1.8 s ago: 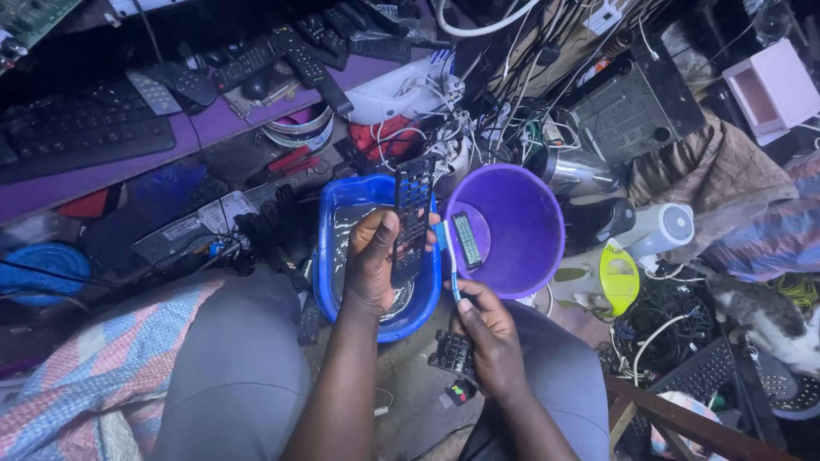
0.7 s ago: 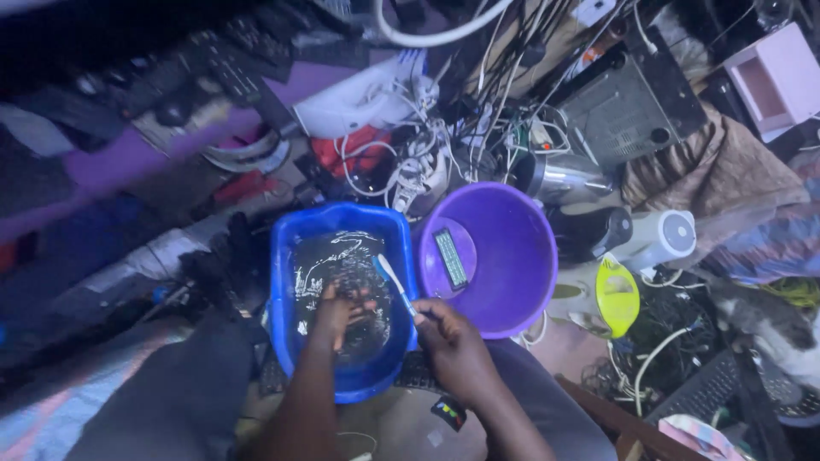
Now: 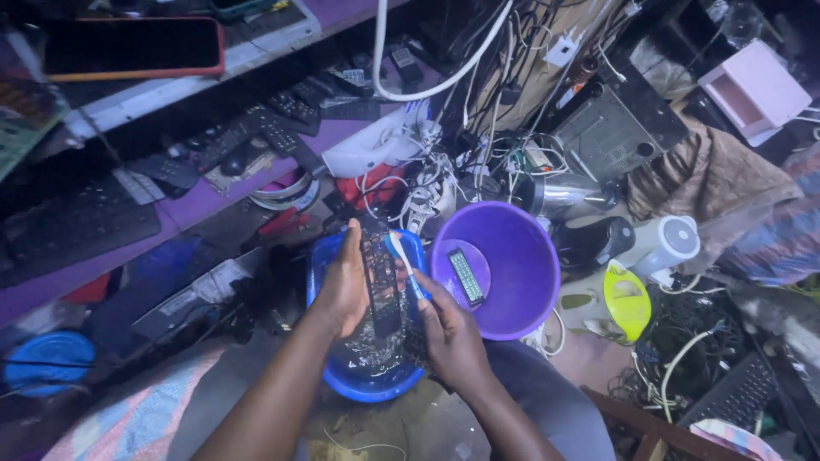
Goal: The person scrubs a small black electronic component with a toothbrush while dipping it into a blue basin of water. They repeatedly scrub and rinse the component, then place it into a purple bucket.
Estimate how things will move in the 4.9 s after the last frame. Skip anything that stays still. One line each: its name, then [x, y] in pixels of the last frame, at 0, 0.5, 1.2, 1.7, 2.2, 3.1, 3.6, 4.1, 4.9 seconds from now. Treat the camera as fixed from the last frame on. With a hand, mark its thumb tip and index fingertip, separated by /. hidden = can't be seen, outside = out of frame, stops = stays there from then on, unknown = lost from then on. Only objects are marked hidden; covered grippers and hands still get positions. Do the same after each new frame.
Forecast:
blue and white toothbrush: [411, 273] [389, 275] [399, 266] [397, 265] [396, 264] [380, 271] [384, 270] [374, 281] [411, 257]
black remote control front casing: [381, 282] [382, 272] [375, 260] [374, 258] [374, 260] [372, 258] [369, 255] [367, 250] [361, 245]
black rubber keypad with coloured buttons: [418, 348] [400, 345] [400, 339] [399, 339] [401, 341] [398, 344] [400, 345] [408, 359] [431, 341]
left hand: [349, 222]/[399, 235] [355, 219]/[393, 226] [348, 215]/[382, 219] [349, 214]/[383, 221] [351, 209]/[383, 219] [351, 207]/[389, 219] [347, 205]/[387, 216] [334, 208]/[367, 212] [322, 189]/[364, 202]
right hand: [422, 303]/[413, 272] [398, 307]/[393, 276] [407, 290]/[400, 262] [404, 291]/[400, 262] [403, 288]/[397, 259] [398, 297]/[386, 268] [400, 295]/[388, 267] [394, 309]/[380, 283] [410, 286]/[404, 279]

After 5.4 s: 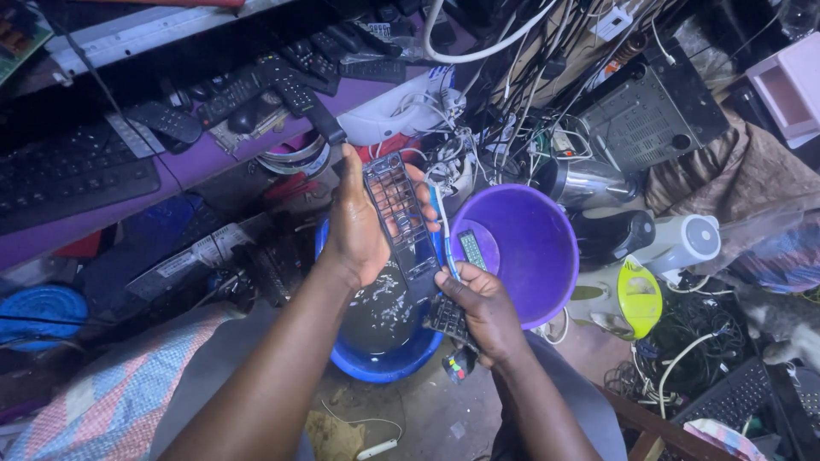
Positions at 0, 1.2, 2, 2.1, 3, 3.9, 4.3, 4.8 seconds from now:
blue and white toothbrush: [446, 237] [451, 241] [524, 218] [550, 218] [576, 223] [470, 220] [451, 238] [417, 286]
black remote control front casing: [404, 220] [412, 199] [413, 227] [420, 237] [464, 260] [475, 255] stops
black rubber keypad with coloured buttons: [452, 330] [460, 329] [517, 300] [537, 295] [555, 306] [418, 263] [370, 279] [400, 307]
left hand: [340, 143]/[416, 175] [402, 170]/[410, 162] [410, 227]/[401, 195] [423, 238]/[416, 210] [469, 256]/[467, 251] [415, 251]/[402, 241] [376, 300]/[375, 304] [386, 296]/[383, 304]
right hand: [435, 275]/[434, 282] [463, 262]/[445, 269] [530, 241]/[510, 242] [555, 237]/[537, 241] [580, 246]/[562, 250] [471, 244]/[473, 242] [459, 264]/[459, 262] [436, 303]/[422, 290]

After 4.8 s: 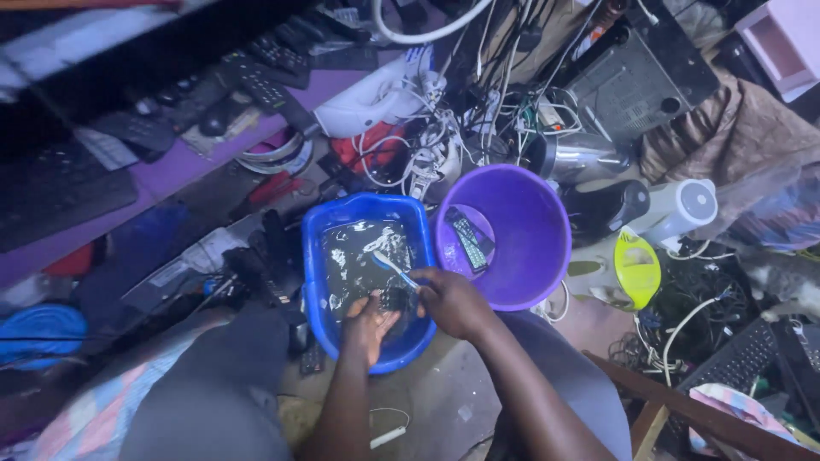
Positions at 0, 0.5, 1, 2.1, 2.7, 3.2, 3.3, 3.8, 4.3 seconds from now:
blue and white toothbrush: [402, 275] [400, 319] [395, 315] [383, 328] [404, 293] [404, 288] [396, 296] [398, 288] [397, 295]
black rubber keypad with coloured buttons: [392, 297] [387, 291] [387, 296] [382, 287] [388, 295] [386, 291] [380, 290] [382, 297] [377, 289]
left hand: [376, 288]/[375, 296] [361, 290]/[385, 280] [372, 294]/[382, 279] [362, 296]/[367, 271] [378, 297]/[384, 274] [366, 296]/[375, 271] [358, 297]/[366, 273] [361, 297]/[369, 274] [384, 290]/[371, 262]
right hand: [423, 290]/[409, 279] [422, 345]/[406, 313] [413, 350]/[395, 309] [383, 374]/[378, 339] [405, 334]/[407, 291] [406, 325]/[403, 290] [396, 343]/[394, 301] [405, 320]/[396, 282] [412, 333]/[394, 292]

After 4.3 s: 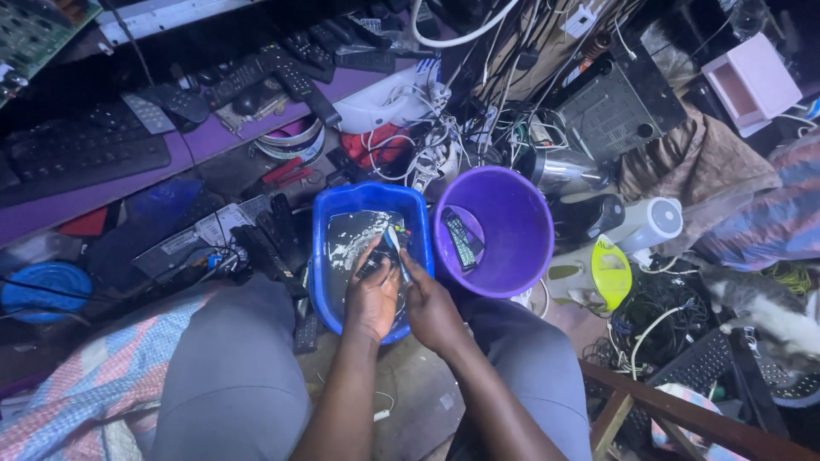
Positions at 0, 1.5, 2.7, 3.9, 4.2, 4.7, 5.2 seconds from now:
blue and white toothbrush: [401, 259] [412, 259] [388, 284] [410, 274] [402, 278] [407, 281] [396, 280]
black rubber keypad with coloured buttons: [382, 256] [374, 248] [363, 254] [366, 283] [365, 269] [375, 251] [370, 254]
left hand: [389, 255]/[378, 233] [390, 236]/[378, 247] [377, 246]/[370, 262] [364, 290]/[361, 278] [371, 265]/[367, 276] [394, 247]/[371, 264] [387, 253]/[377, 268]
right hand: [413, 292]/[398, 256] [421, 291]/[411, 248] [392, 325]/[392, 283] [418, 296]/[413, 270] [410, 298]/[406, 274] [412, 317]/[411, 281] [402, 323]/[398, 283]

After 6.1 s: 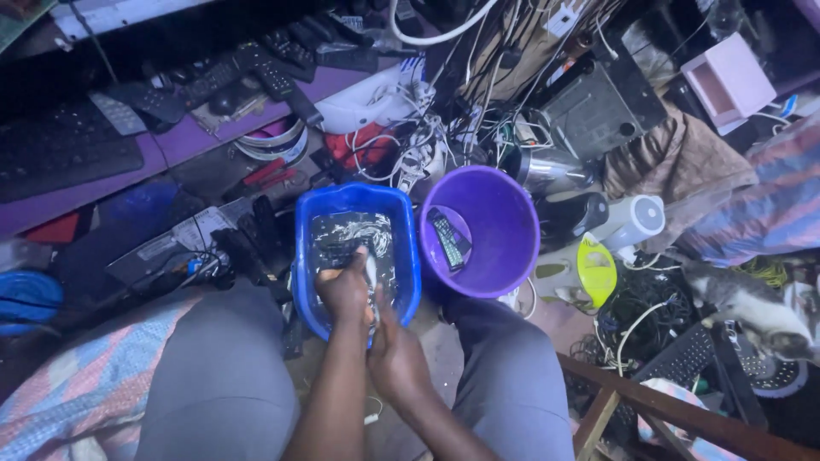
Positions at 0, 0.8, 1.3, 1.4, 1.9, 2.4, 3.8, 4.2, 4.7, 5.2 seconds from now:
blue and white toothbrush: [373, 286] [389, 262] [378, 271] [378, 257] [375, 254] [367, 307] [365, 269] [369, 238] [384, 267] [375, 247]
black rubber keypad with coloured buttons: [346, 255] [356, 249] [346, 252] [346, 250] [344, 248] [333, 236] [328, 231] [338, 231] stops
left hand: [363, 249]/[358, 275] [383, 242]/[370, 245] [372, 241]/[360, 254] [372, 238]/[358, 251] [366, 239]/[360, 247] [355, 230]/[352, 246] [353, 227]/[339, 219] [362, 230]/[348, 222] [349, 221]/[331, 205] [370, 231]/[352, 222]
right hand: [374, 325]/[377, 286] [395, 302]/[390, 261] [383, 311]/[381, 270] [383, 297]/[381, 258] [379, 299]/[378, 252] [378, 354]/[371, 308] [369, 323]/[371, 269] [374, 284]/[375, 237] [391, 314]/[389, 267] [378, 292]/[378, 242]

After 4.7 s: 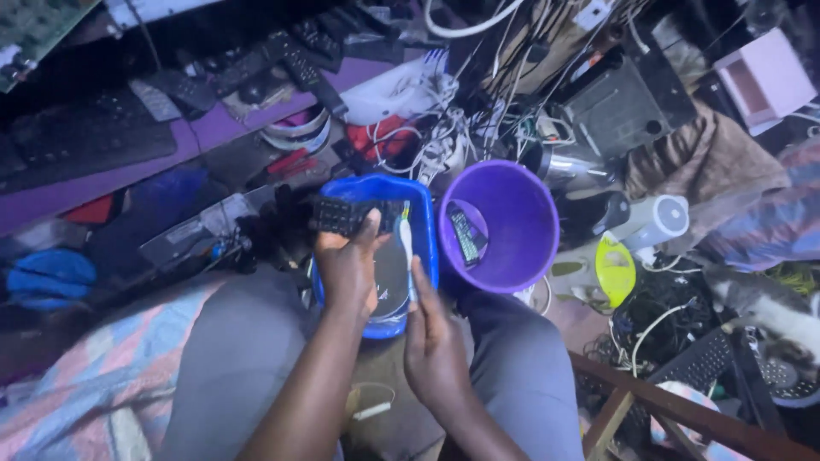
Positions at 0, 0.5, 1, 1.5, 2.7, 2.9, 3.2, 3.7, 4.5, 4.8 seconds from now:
blue and white toothbrush: [410, 260] [401, 240] [386, 272] [395, 236] [393, 253] [398, 232] [397, 257] [396, 264] [404, 261] [404, 232]
black rubber keypad with coloured buttons: [359, 216] [362, 217] [363, 217] [360, 211] [366, 208] stops
left hand: [376, 213]/[358, 197] [395, 224]/[377, 214] [384, 217]/[369, 207] [386, 212]/[375, 220] [377, 212]/[371, 218] [388, 216]/[380, 209] [380, 212]/[370, 210] [382, 212]/[373, 206] [381, 206]/[370, 203] [392, 205]/[376, 202]
right hand: [416, 306]/[414, 260] [403, 284]/[405, 235] [392, 320]/[391, 271] [401, 281]/[401, 234] [400, 301]/[395, 256] [405, 281]/[399, 234] [401, 305]/[397, 259] [400, 308]/[399, 266] [409, 309]/[411, 265] [408, 278]/[406, 234]

